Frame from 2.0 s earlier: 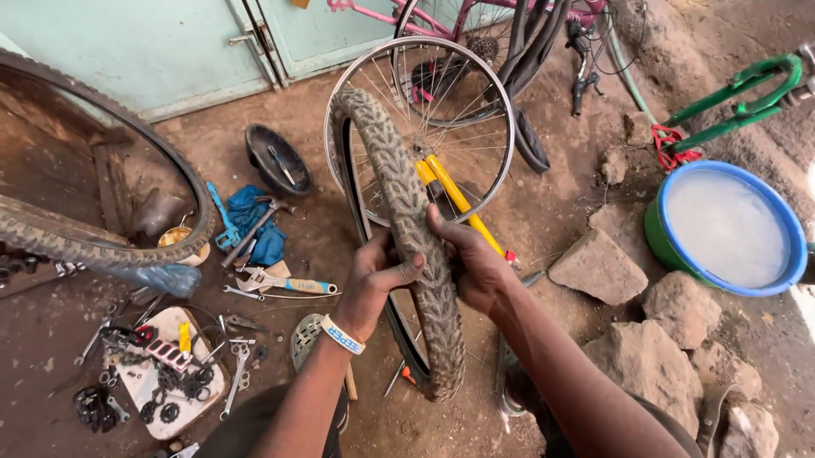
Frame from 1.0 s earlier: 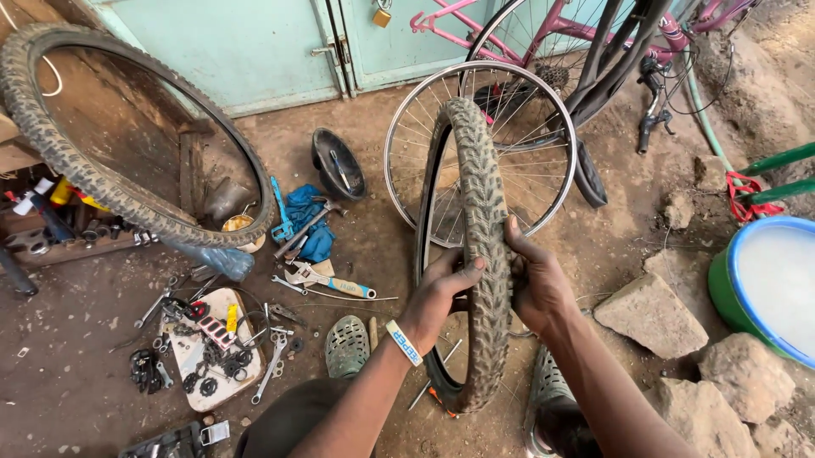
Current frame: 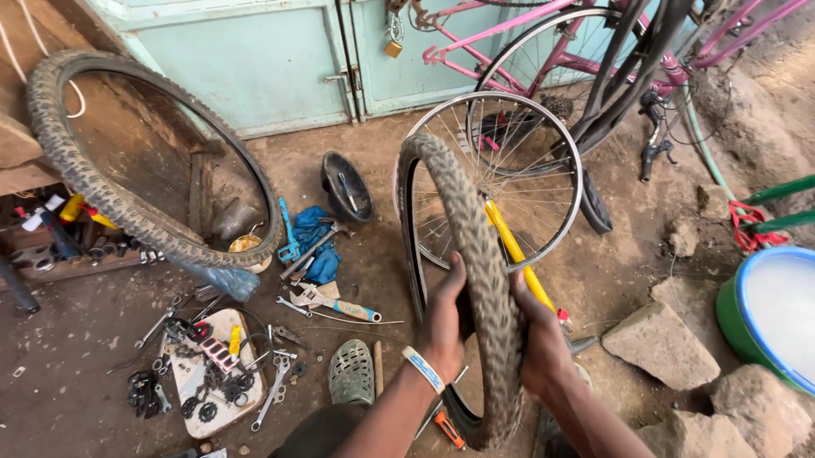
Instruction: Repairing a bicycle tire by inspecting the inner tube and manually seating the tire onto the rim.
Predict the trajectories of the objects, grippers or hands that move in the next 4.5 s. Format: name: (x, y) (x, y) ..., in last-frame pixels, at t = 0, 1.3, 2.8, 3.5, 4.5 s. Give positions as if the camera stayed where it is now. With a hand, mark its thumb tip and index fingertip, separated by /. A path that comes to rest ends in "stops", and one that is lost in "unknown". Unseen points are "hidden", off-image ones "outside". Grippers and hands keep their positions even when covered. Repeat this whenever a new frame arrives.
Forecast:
knobby bicycle tire: (471, 286) (464, 267) (455, 275) (461, 276) (473, 304)
left hand: (458, 254)/(491, 257) (463, 255)/(472, 250) (447, 257)/(475, 258) (465, 272)/(466, 276) (492, 282)/(488, 266)
right hand: (514, 278)/(486, 283) (491, 307)/(447, 298) (477, 283)/(470, 291) (499, 286)/(455, 284) (522, 278)/(472, 284)

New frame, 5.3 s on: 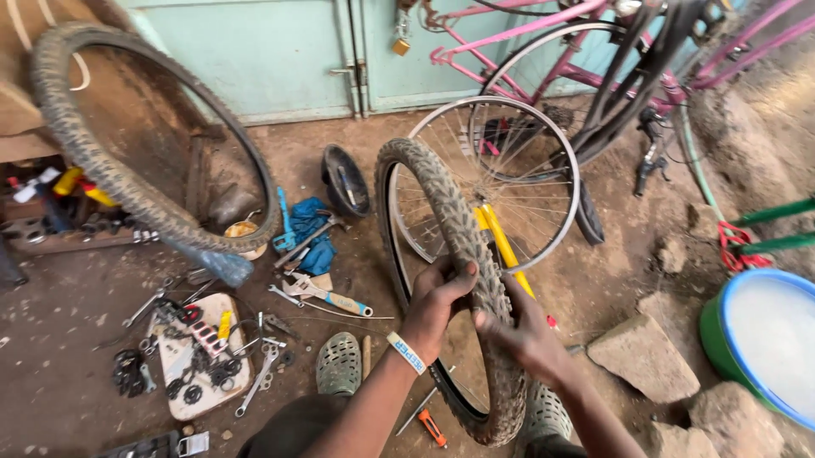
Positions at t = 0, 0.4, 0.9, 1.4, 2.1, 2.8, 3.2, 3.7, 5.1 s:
knobby bicycle tire: (456, 288) (418, 277) (380, 248) (265, 135) (201, 140) stops
left hand: (475, 266)/(480, 258) (409, 221)/(417, 234) (322, 232)/(338, 201) (231, 216)/(214, 220) (228, 213)/(242, 205) (495, 269)/(501, 244) (517, 305)/(543, 310) (525, 381)/(527, 356) (157, 439)/(217, 371)
right hand: (475, 318)/(470, 282) (425, 336)/(435, 323) (390, 296)/(401, 272) (197, 133)/(217, 129) (222, 177)/(233, 180) (487, 255)/(449, 201) (522, 355)/(519, 308) outside/(573, 407) outside

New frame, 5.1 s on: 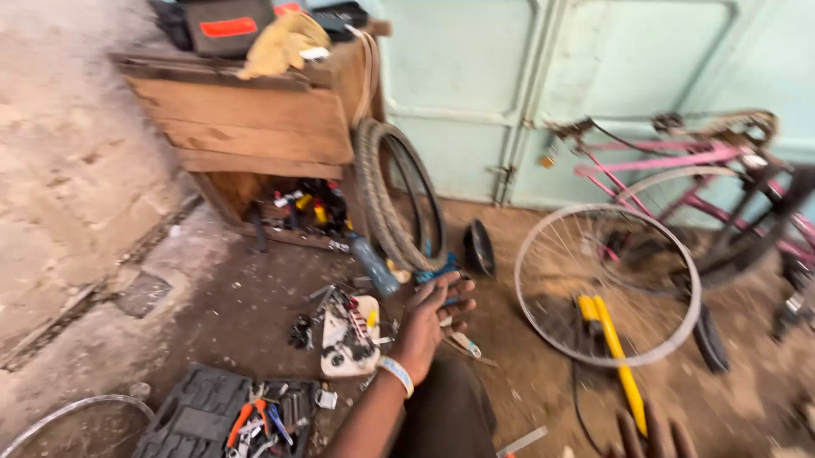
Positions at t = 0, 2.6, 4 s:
yellow cloth rag: (283, 46) (575, 0) (515, 2)
left hand: (442, 281)/(456, 275) (489, 23)/(485, 28) (516, 16)/(544, 23)
right hand: (589, 419)/(593, 406) outside outside

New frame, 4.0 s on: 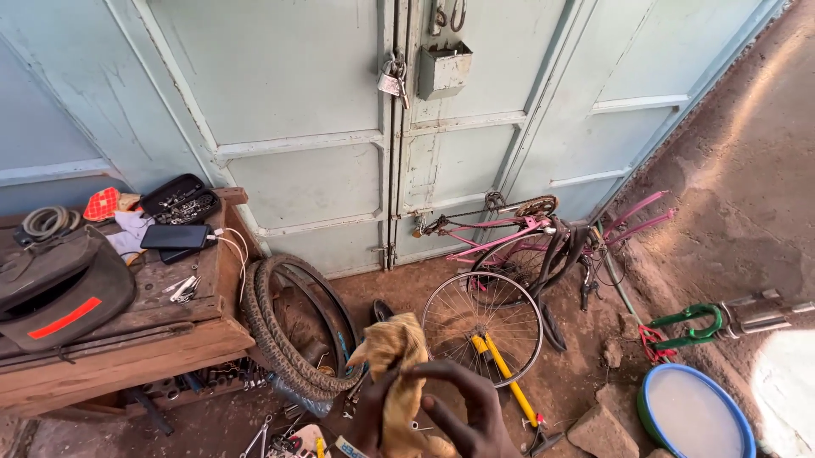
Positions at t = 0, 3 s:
yellow cloth rag: (397, 375) (133, 325)
left hand: (399, 374)/(418, 364) (300, 373)/(308, 393)

